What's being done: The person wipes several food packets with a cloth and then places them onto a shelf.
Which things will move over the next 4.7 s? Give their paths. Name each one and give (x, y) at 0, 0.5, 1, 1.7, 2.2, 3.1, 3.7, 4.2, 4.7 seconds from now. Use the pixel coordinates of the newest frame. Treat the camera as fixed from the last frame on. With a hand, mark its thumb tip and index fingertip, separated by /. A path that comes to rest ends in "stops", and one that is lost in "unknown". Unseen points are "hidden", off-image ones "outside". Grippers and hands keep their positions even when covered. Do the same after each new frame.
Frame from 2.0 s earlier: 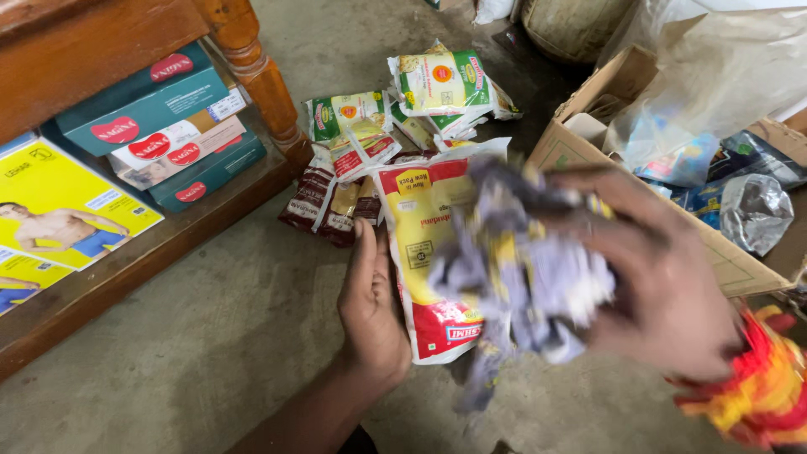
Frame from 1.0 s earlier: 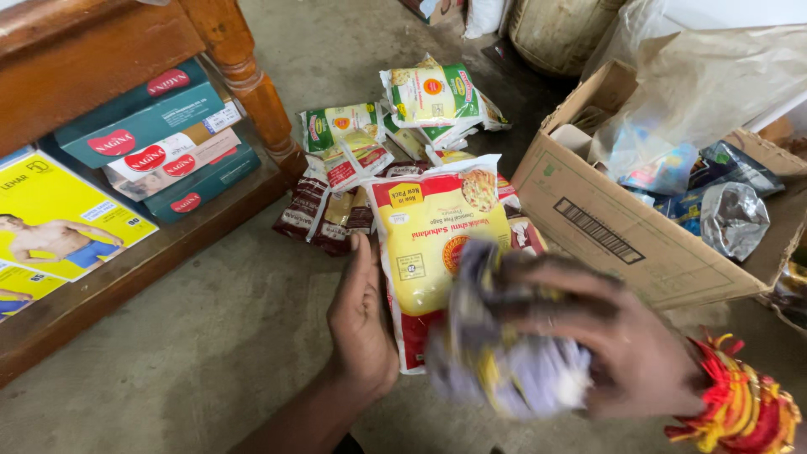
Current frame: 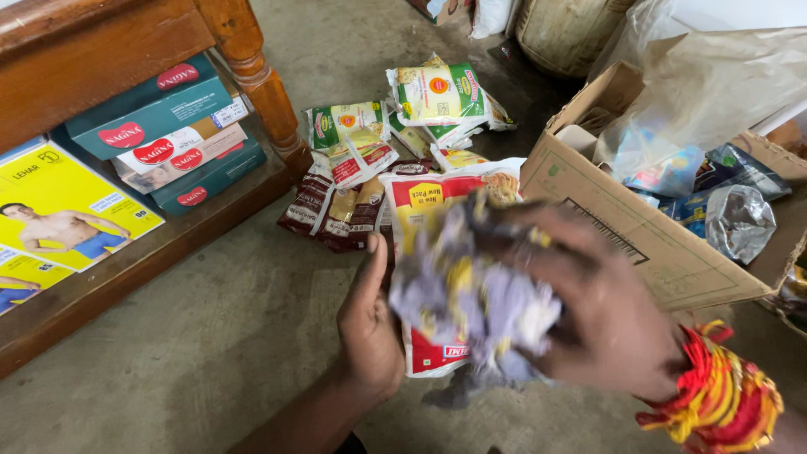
purple and yellow patterned cloth: (477, 290) (504, 276) (506, 358) outside hidden hidden hidden hidden hidden
yellow and red sago packet: (451, 265) (446, 263) (451, 247) hidden hidden hidden hidden hidden hidden
left hand: (381, 261)/(390, 224) (361, 241)/(414, 223) (354, 242)/(388, 219) unknown
right hand: (526, 337)/(481, 252) (540, 324)/(515, 232) (541, 413)/(491, 346) outside outside unknown

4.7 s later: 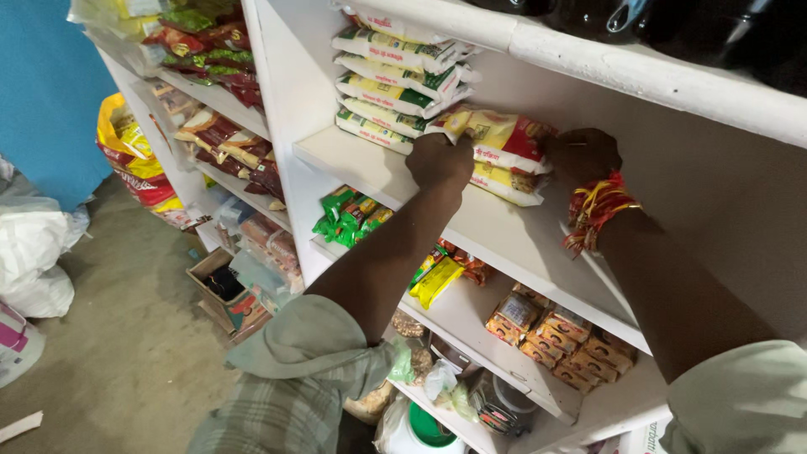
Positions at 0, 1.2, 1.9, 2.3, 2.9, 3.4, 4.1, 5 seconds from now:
left hand: (472, 132)/(462, 150) (418, 330)/(427, 299) outside outside outside outside outside outside
right hand: (544, 139)/(558, 146) (458, 343)/(466, 299) outside outside outside outside outside outside

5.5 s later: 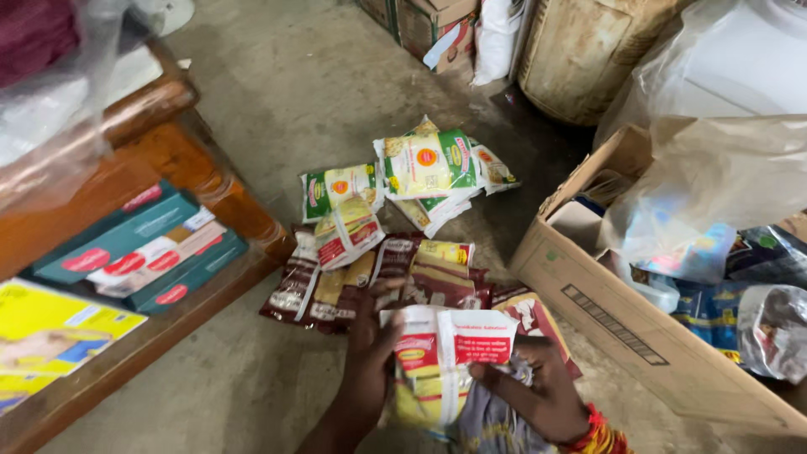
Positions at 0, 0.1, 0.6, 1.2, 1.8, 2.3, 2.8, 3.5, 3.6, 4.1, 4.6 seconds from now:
purple and yellow patterned cloth: (494, 414) (484, 405) (521, 378) (423, 351) (416, 344) (422, 342) (439, 318) (436, 296) (432, 288) (453, 289) (449, 273)
yellow and red sago packet: (441, 363) (427, 359) (426, 351) (421, 330) (414, 331) (418, 328) (422, 348) (428, 306) (427, 297) (431, 310) (429, 304)
left hand: (401, 318)/(399, 287) (376, 337)/(404, 300) (409, 345)/(435, 338) (362, 306)/(435, 313) (352, 309)/(415, 297) (364, 306)/(435, 312) (368, 302)/(423, 294) (372, 265)/(429, 255) (369, 259)/(424, 246) (385, 270)/(426, 269) (427, 291)/(432, 278)
right hand: (475, 370)/(465, 355) (468, 363)/(457, 350) (559, 316)/(531, 315) (438, 412)/(417, 372) (438, 398)/(416, 351) (434, 392)/(416, 355) (456, 352)/(455, 302) (439, 296)/(443, 255) (441, 311)/(435, 265) (463, 293)/(460, 249) (466, 283)/(464, 238)

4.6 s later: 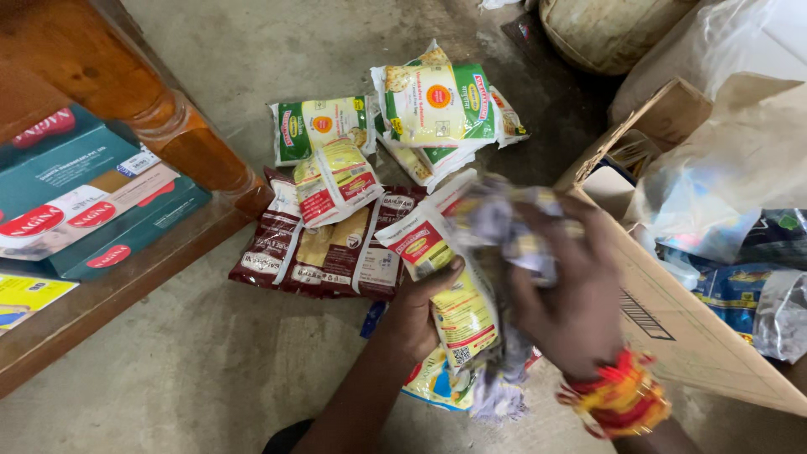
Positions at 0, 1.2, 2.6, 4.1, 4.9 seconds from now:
purple and yellow patterned cloth: (504, 252) (505, 374) (470, 333) (473, 301) (486, 295)
yellow and red sago packet: (451, 277) (516, 244) (455, 280) (445, 286) (444, 279)
left hand: (456, 265)/(457, 248) (462, 248)/(477, 229) (437, 335)/(455, 297) (397, 290)/(438, 280) (388, 286)/(430, 268)
right hand: (519, 264)/(525, 210) (561, 338)/(555, 294) (481, 395)/(477, 343) (464, 301)/(471, 242) (501, 331)/(502, 274)

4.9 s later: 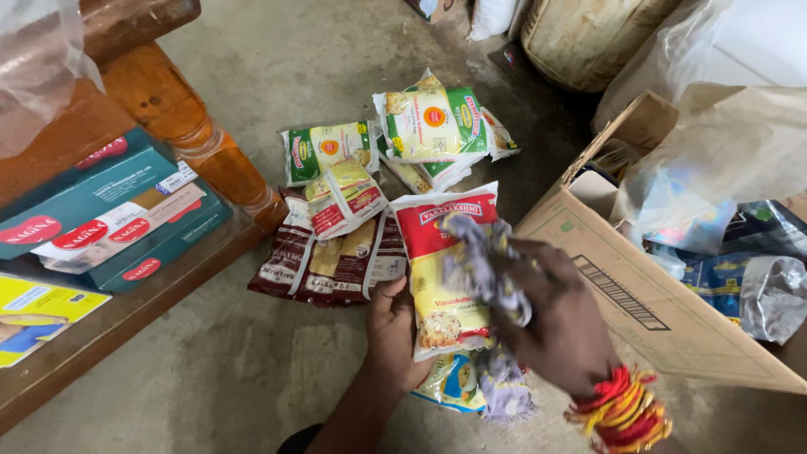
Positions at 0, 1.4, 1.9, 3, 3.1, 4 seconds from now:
purple and yellow patterned cloth: (485, 277) (484, 268) (497, 334) (527, 393) (529, 387) (511, 301)
yellow and red sago packet: (448, 271) (464, 285) (479, 278) (491, 301) (487, 295) (471, 305)
left hand: (398, 280)/(435, 263) (450, 331)/(466, 277) (452, 291)/(484, 269) (457, 293)/(484, 280) (454, 290)/(483, 278) (430, 281)/(455, 266)
right hand: (501, 309)/(498, 256) (485, 296)/(488, 245) (462, 355)/(506, 275) (534, 326)/(523, 290) (546, 317)/(537, 289) (512, 351)/(498, 292)

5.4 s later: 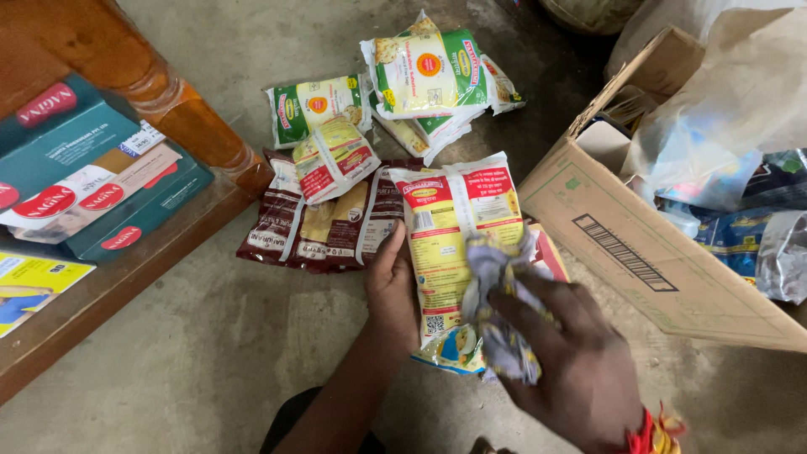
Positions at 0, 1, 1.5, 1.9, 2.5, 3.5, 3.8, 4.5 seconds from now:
purple and yellow patterned cloth: (502, 303) (527, 338) (527, 338) (527, 338) hidden hidden hidden hidden
yellow and red sago packet: (464, 246) (465, 227) outside hidden hidden hidden hidden hidden
left hand: (396, 228)/(434, 210) (396, 215)/(434, 193) unknown
right hand: (494, 352)/(498, 297) (527, 331)/(564, 286) outside/(707, 91) unknown

